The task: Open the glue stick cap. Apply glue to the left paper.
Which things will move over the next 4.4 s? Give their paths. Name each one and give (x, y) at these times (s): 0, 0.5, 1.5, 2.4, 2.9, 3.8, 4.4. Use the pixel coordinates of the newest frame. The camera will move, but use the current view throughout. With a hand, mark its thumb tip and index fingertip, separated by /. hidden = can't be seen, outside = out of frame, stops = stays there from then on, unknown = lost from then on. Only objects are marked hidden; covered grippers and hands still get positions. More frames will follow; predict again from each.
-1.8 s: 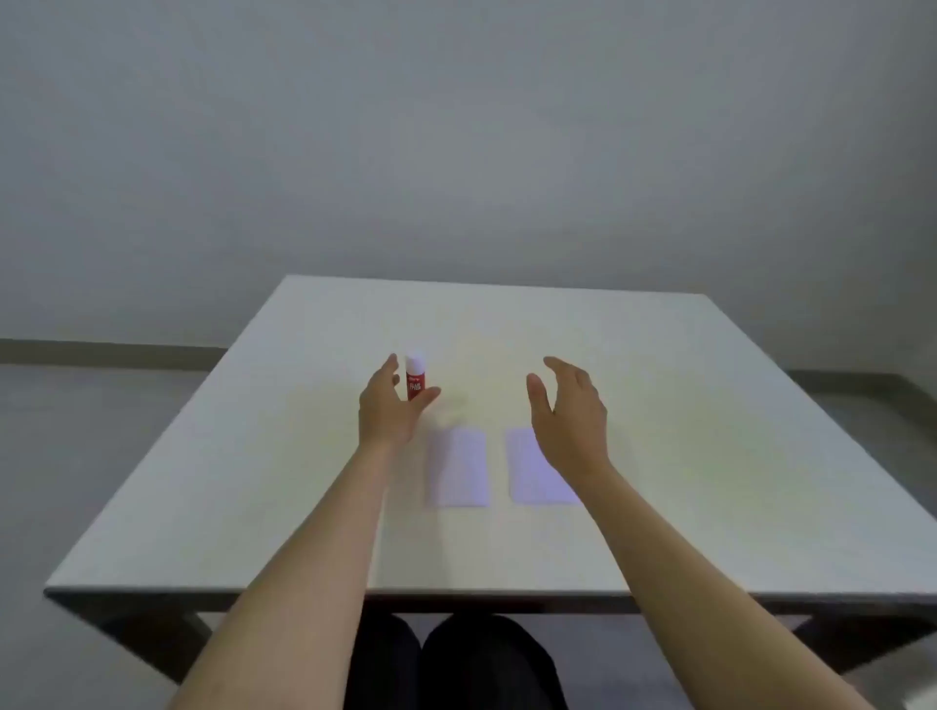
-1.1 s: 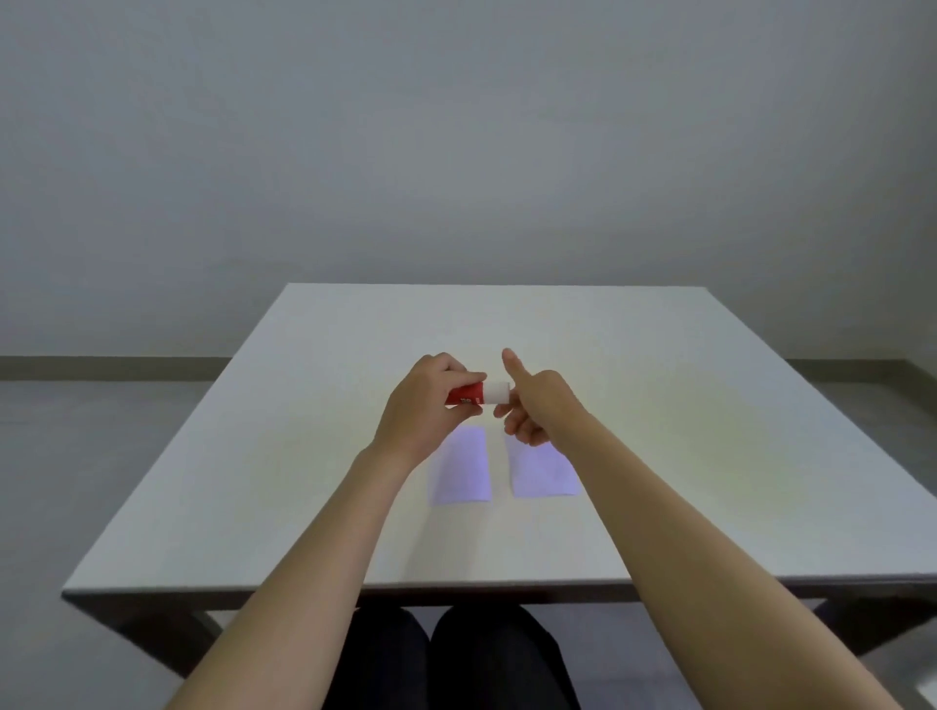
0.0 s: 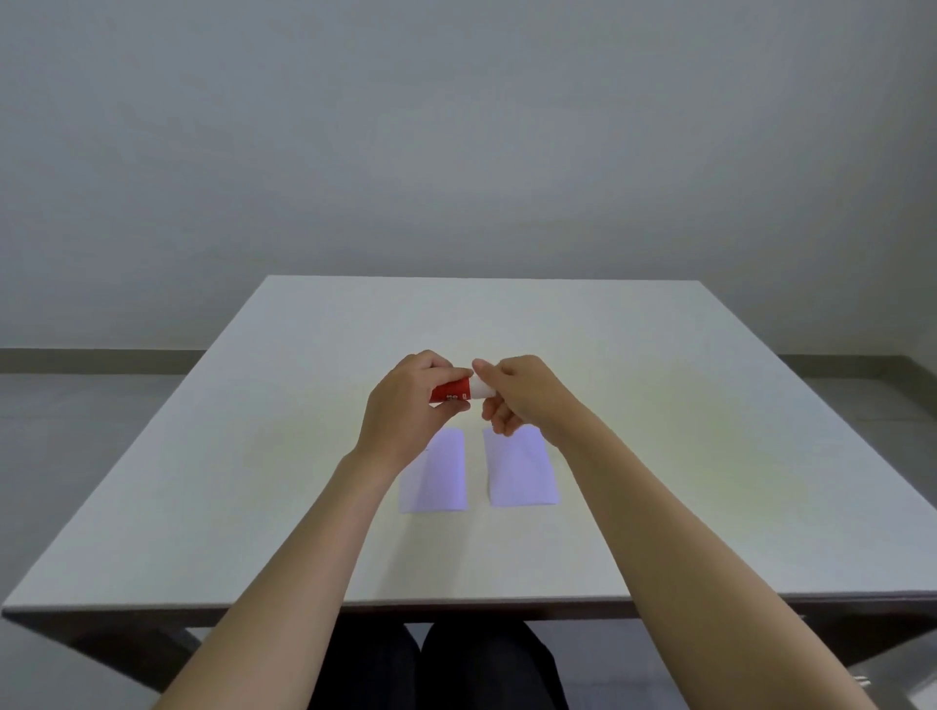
red glue stick: (451, 389) (421, 393) (454, 386) (441, 387) (446, 389) (490, 388) (439, 426)
white glue stick cap: (482, 388) (570, 385) (562, 397) stops
left hand: (464, 399)/(469, 370) (424, 382)/(424, 375) (444, 376)/(436, 374) (431, 380)/(425, 379) (436, 384)/(431, 379) (424, 429)/(411, 387) (421, 489)/(425, 417)
right hand: (473, 362)/(479, 393) (571, 389)/(562, 373) (480, 375)/(475, 405) (473, 378)/(467, 419) (477, 377)/(478, 421) (493, 373)/(491, 382) (436, 425)/(439, 421)

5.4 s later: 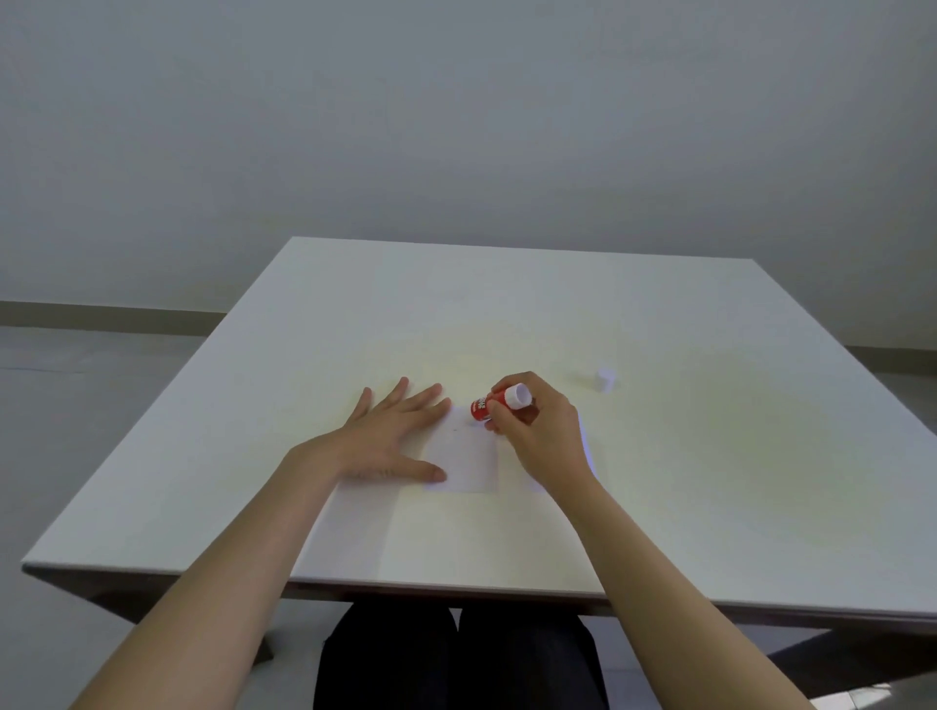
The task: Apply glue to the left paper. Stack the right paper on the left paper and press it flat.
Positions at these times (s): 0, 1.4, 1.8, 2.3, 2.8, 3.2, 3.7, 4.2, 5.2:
red glue stick: (493, 405) (520, 429) (514, 404) (514, 399) (528, 403) (518, 411) (449, 330) (404, 341) (416, 350)
small white paper: (463, 449) (463, 449) (463, 449) (463, 449) (463, 449) (463, 449) (463, 449) (463, 449) (497, 388)
left hand: (444, 473)/(449, 395) (444, 475)/(447, 395) (448, 485)/(449, 396) (448, 484)/(448, 395) (446, 479)/(440, 385) (456, 411)/(451, 369) (451, 324)/(447, 318) (402, 330)/(406, 345) (412, 315)/(413, 312)
right hand: (492, 408)/(496, 406) (520, 421)/(518, 425) (517, 398)/(512, 401) (518, 395)/(517, 396) (533, 401)/(532, 399) (529, 409)/(502, 411) (472, 405)/(485, 383) (459, 474)/(456, 456) (511, 386)/(508, 387)

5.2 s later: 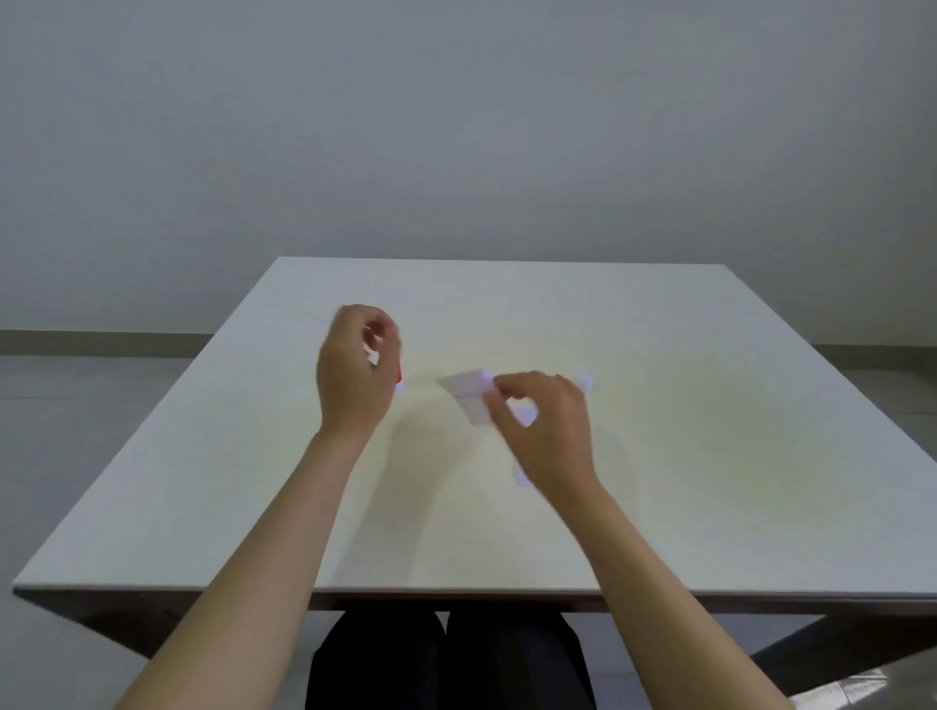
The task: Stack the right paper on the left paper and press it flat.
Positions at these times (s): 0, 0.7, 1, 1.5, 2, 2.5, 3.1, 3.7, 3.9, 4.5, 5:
small white paper: (476, 395) (547, 355) (547, 410) (547, 432) (547, 438) stops
left hand: (393, 328)/(394, 326) (518, 378)/(522, 387) (515, 416)/(519, 428) (513, 437)/(517, 448) (515, 446)/(513, 452) (512, 452)/(510, 457) (529, 459)/(528, 411) (536, 474)/(522, 403) (533, 473)/(524, 401) (537, 475)/(518, 399) (540, 476)/(518, 399)
right hand: (489, 392)/(487, 394) (598, 372)/(584, 391) (580, 438)/(586, 451) (577, 459)/(595, 471) (581, 464)/(594, 471) (581, 466)/(599, 460) (580, 464)/(596, 456) (561, 433)/(573, 392) (527, 457)/(530, 407) (532, 456)/(556, 408) (539, 452)/(566, 407)

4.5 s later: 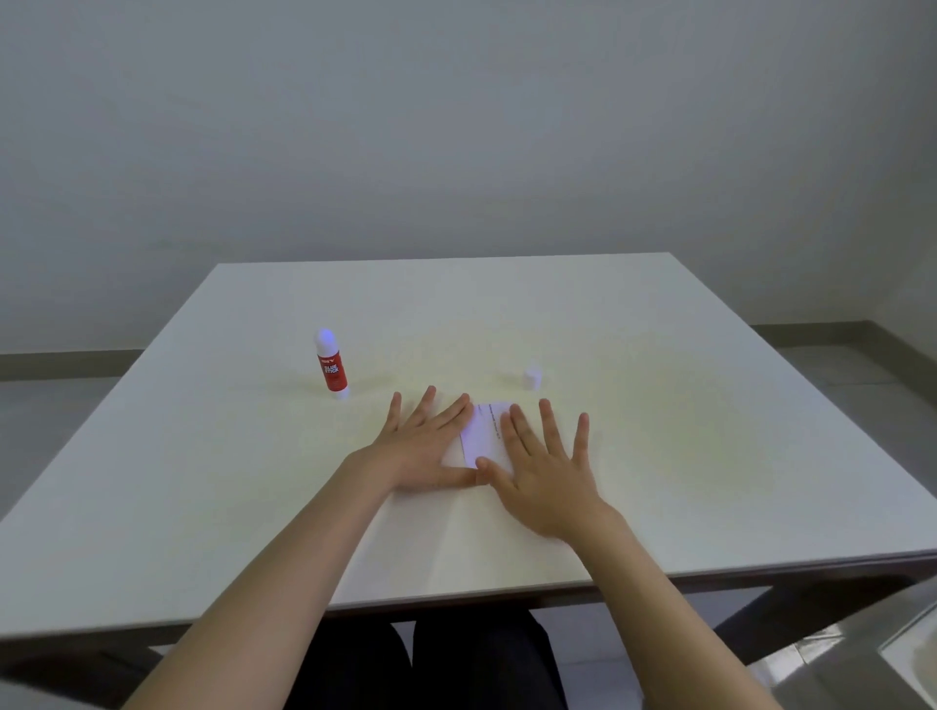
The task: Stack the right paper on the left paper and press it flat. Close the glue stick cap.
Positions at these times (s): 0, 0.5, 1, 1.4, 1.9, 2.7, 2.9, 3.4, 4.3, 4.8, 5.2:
red glue stick: (332, 366) (332, 366) (332, 366) (332, 366) (332, 366) (332, 366) (332, 366) (332, 366) (332, 366) (332, 366) (374, 362)
small white paper: (492, 442) (494, 438) (491, 442) (488, 441) (429, 449) (429, 454) stops
left hand: (488, 473)/(468, 397) (491, 474)/(468, 397) (489, 476)/(468, 397) (484, 478)/(469, 398) (413, 488)/(412, 410) (414, 496)/(412, 408) (413, 496)/(411, 407) (412, 496)/(411, 408) (410, 495)/(409, 406) (352, 367)/(330, 352) (385, 351)/(388, 365)
right hand: (481, 455)/(506, 404) (487, 449)/(516, 402) (493, 437)/(510, 389) (459, 487)/(474, 423) (373, 522)/(405, 440) (391, 521)/(405, 444) (426, 503)/(428, 445) (447, 495)/(452, 436) (433, 453)/(445, 401) (436, 446)/(453, 384) (451, 415)/(460, 370)

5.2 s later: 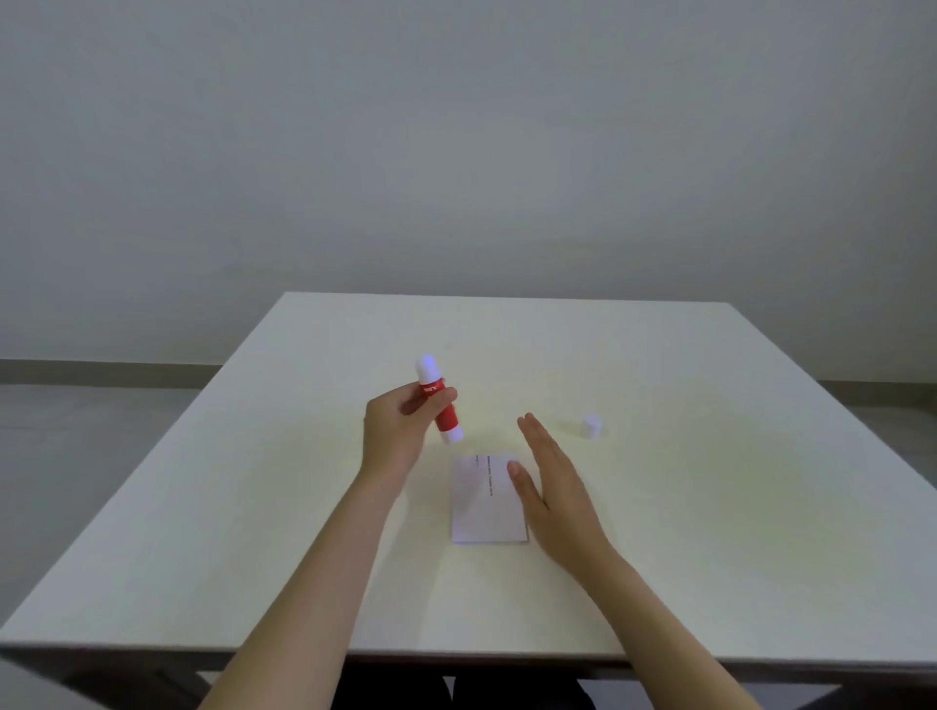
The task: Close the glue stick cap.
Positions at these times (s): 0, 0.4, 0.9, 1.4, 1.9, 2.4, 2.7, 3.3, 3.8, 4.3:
red glue stick: (439, 401) (495, 421) (504, 423) (498, 421) (493, 426) (496, 432) (482, 431) (455, 430) (467, 447) (452, 447)
white glue stick cap: (591, 426) (591, 426) (591, 426) (591, 426) (591, 426) (591, 426) (591, 426) (514, 421) (500, 442) (485, 434)
left hand: (450, 391)/(451, 404) (511, 413)/(511, 409) (525, 415)/(512, 414) (519, 417)/(501, 412) (516, 422)/(498, 418) (517, 426)/(499, 423) (509, 430)/(489, 423) (472, 433)/(473, 413) (489, 443)/(490, 428) (477, 441)/(472, 436)
right hand: (512, 460)/(521, 414) (502, 465)/(478, 456) (484, 461)/(508, 457) (483, 460)/(502, 454) (478, 465)/(497, 464) (478, 476)/(486, 474) (468, 479)/(493, 439) (526, 432)/(513, 410) (501, 415)/(518, 455) (480, 433)/(491, 428)

